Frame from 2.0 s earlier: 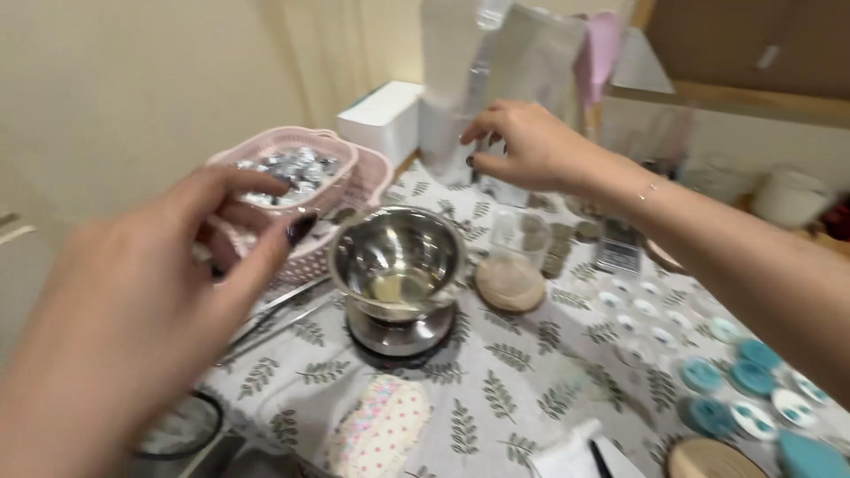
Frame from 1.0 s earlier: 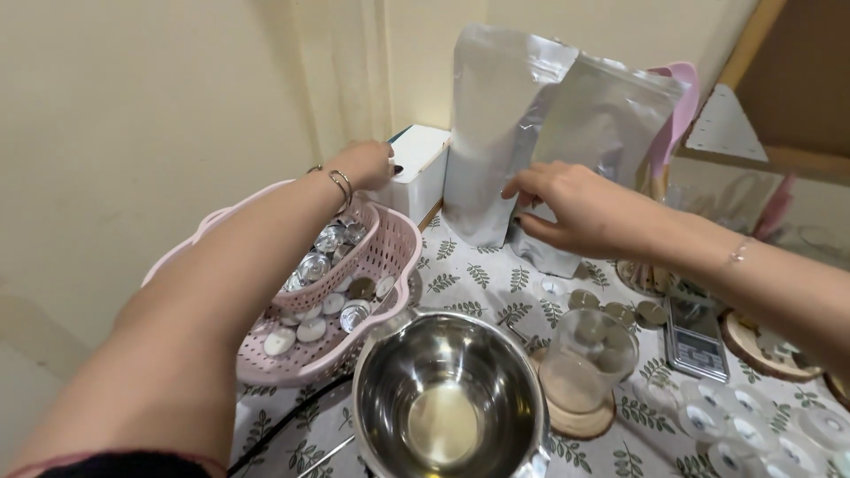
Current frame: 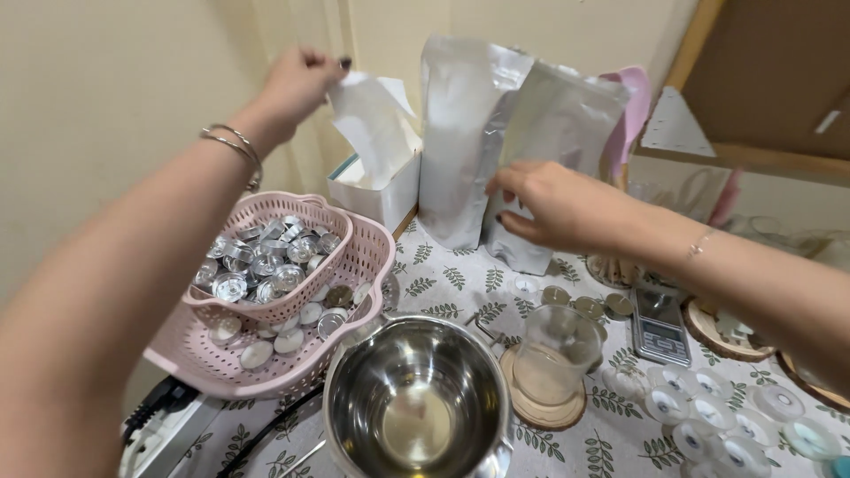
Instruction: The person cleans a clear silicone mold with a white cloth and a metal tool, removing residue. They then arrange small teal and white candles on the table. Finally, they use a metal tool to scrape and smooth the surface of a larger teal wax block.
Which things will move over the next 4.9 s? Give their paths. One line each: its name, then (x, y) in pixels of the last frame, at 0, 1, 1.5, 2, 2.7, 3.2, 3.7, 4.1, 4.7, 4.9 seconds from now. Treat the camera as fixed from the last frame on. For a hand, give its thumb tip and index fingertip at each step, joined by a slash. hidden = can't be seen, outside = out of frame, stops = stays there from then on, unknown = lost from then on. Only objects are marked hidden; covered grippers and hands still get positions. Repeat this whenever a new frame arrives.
white tissue sheet: (376, 122) outside outside outside outside outside outside outside outside outside
left hand: (345, 66)/(340, 71) outside outside outside outside outside outside outside outside outside
right hand: (503, 218)/(494, 194) outside outside outside outside outside outside outside outside outside

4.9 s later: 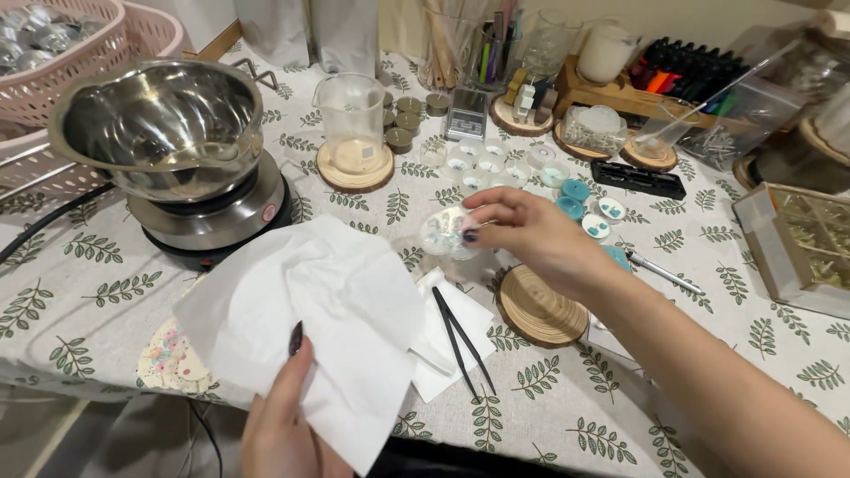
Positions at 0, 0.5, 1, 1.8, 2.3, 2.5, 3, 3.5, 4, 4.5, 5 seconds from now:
white tissue sheet: (319, 325) (472, 311) (459, 311) (451, 345) (461, 360) (478, 367) (498, 352) (491, 362) (489, 353) (498, 367) (508, 372)
clear silicone mold: (449, 232) (501, 302) (526, 338) (520, 338) (522, 344) (524, 349) (517, 349) (511, 351) (520, 351) (519, 340) (522, 323)
left hand: (301, 348)/(312, 318) (441, 305)/(480, 277) (484, 355)/(476, 322) (486, 358)/(465, 331) (464, 346)/(465, 333) (480, 344)/(471, 331) (462, 365)/(436, 313) (487, 366)/(472, 348) (491, 379)/(475, 356) (479, 374)/(447, 330) (472, 369)/(468, 323)
right hand: (474, 238)/(466, 209) (546, 373)/(535, 316) (523, 387)/(539, 298) (527, 389)/(524, 302) (530, 393)/(515, 312) (549, 384)/(516, 319) (536, 347)/(520, 331) (518, 347)/(508, 332) (511, 351)/(511, 335) (539, 332)/(521, 326) (547, 312)/(530, 305)

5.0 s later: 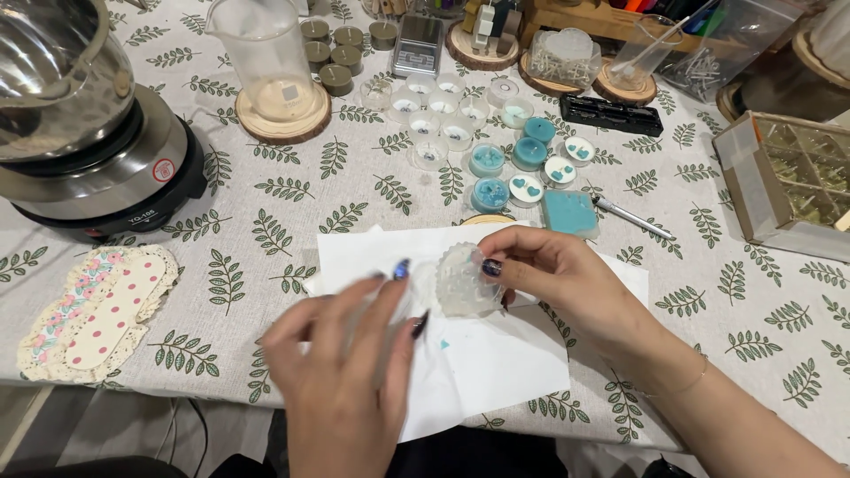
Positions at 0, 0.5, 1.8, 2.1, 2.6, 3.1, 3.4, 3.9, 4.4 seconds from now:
clear silicone mold: (467, 281) (458, 292) (448, 307) (445, 308) (446, 302) (444, 298) (446, 298) (434, 300) (440, 297)
left hand: (405, 337)/(392, 287) (473, 351)/(418, 248) (468, 338)/(422, 268) (472, 341)/(426, 266) (472, 338)/(424, 263) (472, 333)/(424, 259) (472, 330)/(425, 260) (472, 335)/(427, 263) (467, 328)/(417, 256)
right hand: (494, 268)/(478, 261) (487, 281)/(467, 275) (451, 368)/(474, 271) (458, 381)/(455, 262) (467, 385)/(459, 284) (506, 361)/(461, 277) (506, 362)/(471, 270) (494, 371)/(450, 294) (480, 348)/(456, 264)

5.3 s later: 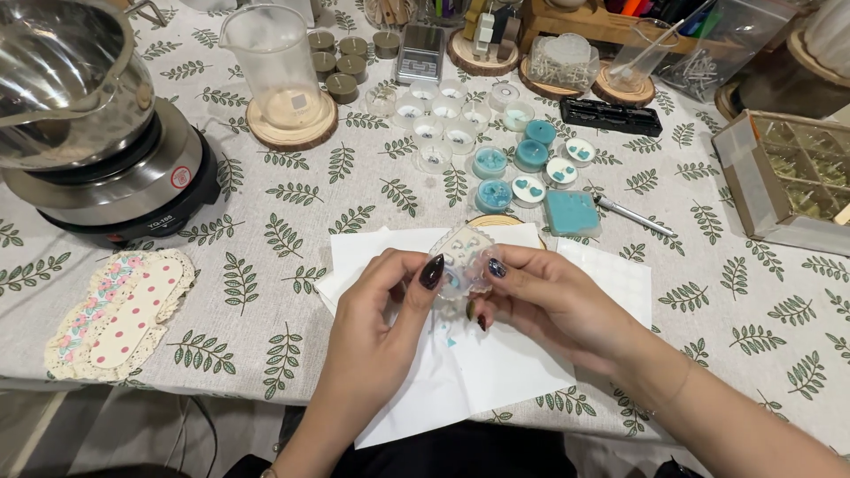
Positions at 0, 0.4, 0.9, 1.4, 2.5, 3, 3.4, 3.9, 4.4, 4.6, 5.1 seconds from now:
clear silicone mold: (464, 263) (464, 273) (469, 282) (468, 280) (482, 291) (484, 291) (488, 290) (491, 287) (496, 284) (495, 278) (492, 277)
left hand: (437, 278)/(440, 276) (440, 290)/(452, 287) (457, 306)/(463, 297) (459, 301)/(467, 296) (477, 327)/(453, 266) (475, 329)/(458, 267) (469, 329)/(462, 269) (490, 332)/(470, 263) (496, 330)/(476, 253) (491, 338)/(457, 239) (494, 354)/(439, 239)
right hand: (495, 274)/(467, 273) (490, 279)/(454, 282) (500, 286)/(461, 295) (490, 293)/(451, 283) (521, 284)/(482, 265) (486, 287)/(478, 274) (482, 290)/(492, 277) (492, 282)/(486, 270) (506, 273)/(491, 241) (509, 260)/(497, 232) (506, 265)/(494, 232)

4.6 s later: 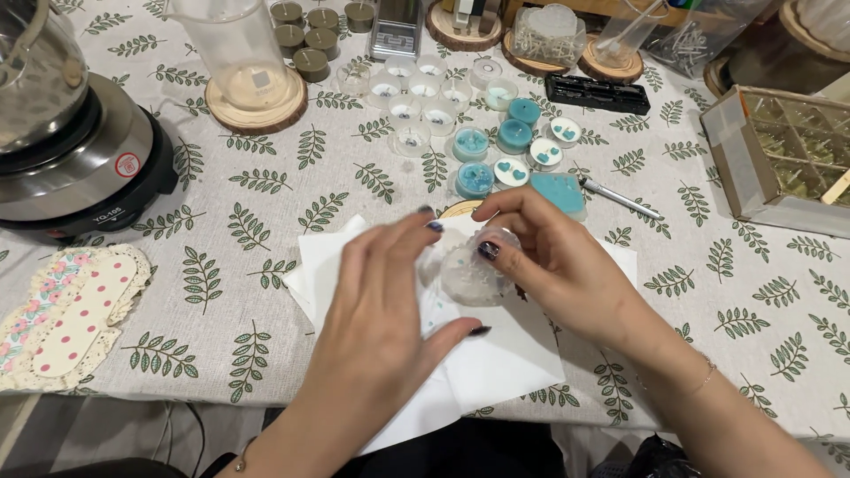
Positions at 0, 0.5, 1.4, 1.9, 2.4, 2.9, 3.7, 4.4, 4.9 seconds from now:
clear silicone mold: (475, 270) (472, 268) (442, 259) (427, 255) (428, 253) (428, 251) (431, 255) (439, 247) (434, 247)
silver craft knife: (619, 198) (619, 198) (608, 192) (623, 194) (494, 263) (488, 261) (486, 261) (503, 268) (509, 286)
left hand: (471, 333)/(432, 230) (475, 349)/(413, 230) (462, 309)/(439, 196) (395, 257)/(414, 209) (396, 257)/(420, 209) (397, 257)/(418, 210) (402, 259)/(426, 212) (416, 262)/(443, 212) (415, 262)/(437, 208)
right hand: (489, 250)/(477, 220) (487, 255)/(474, 221) (615, 185)/(602, 171) (605, 203)/(603, 187) (517, 287)/(513, 258) (512, 287)/(510, 260) (510, 282)/(505, 257) (532, 290)/(524, 266) (534, 303)/(525, 282)

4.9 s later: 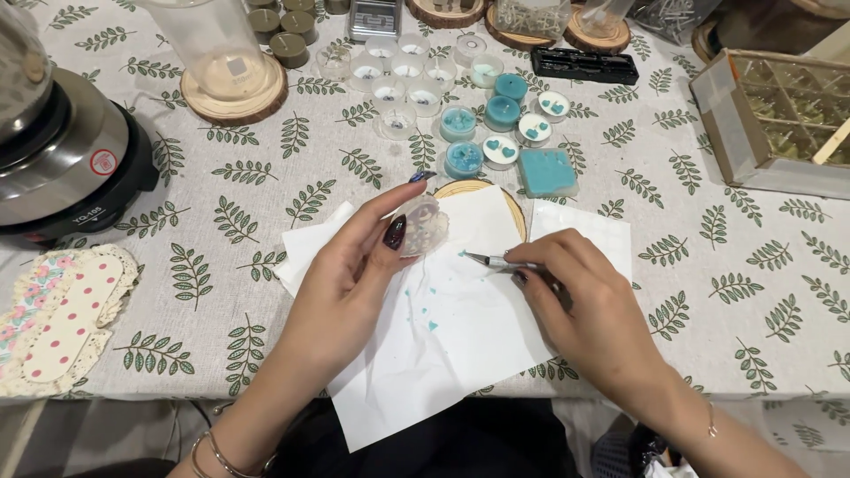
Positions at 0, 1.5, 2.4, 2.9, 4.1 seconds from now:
silver craft knife: (499, 263) (514, 273) (514, 256) (474, 257) (469, 252)
left hand: (401, 244)/(420, 187) (392, 240)/(415, 185) (384, 235)/(407, 190) (390, 234)/(418, 198) (398, 239)/(426, 203)
right hand: (525, 279)/(516, 258) (532, 309)/(539, 309) (538, 276)/(520, 240) (502, 286)/(477, 245) (499, 255)/(478, 235)

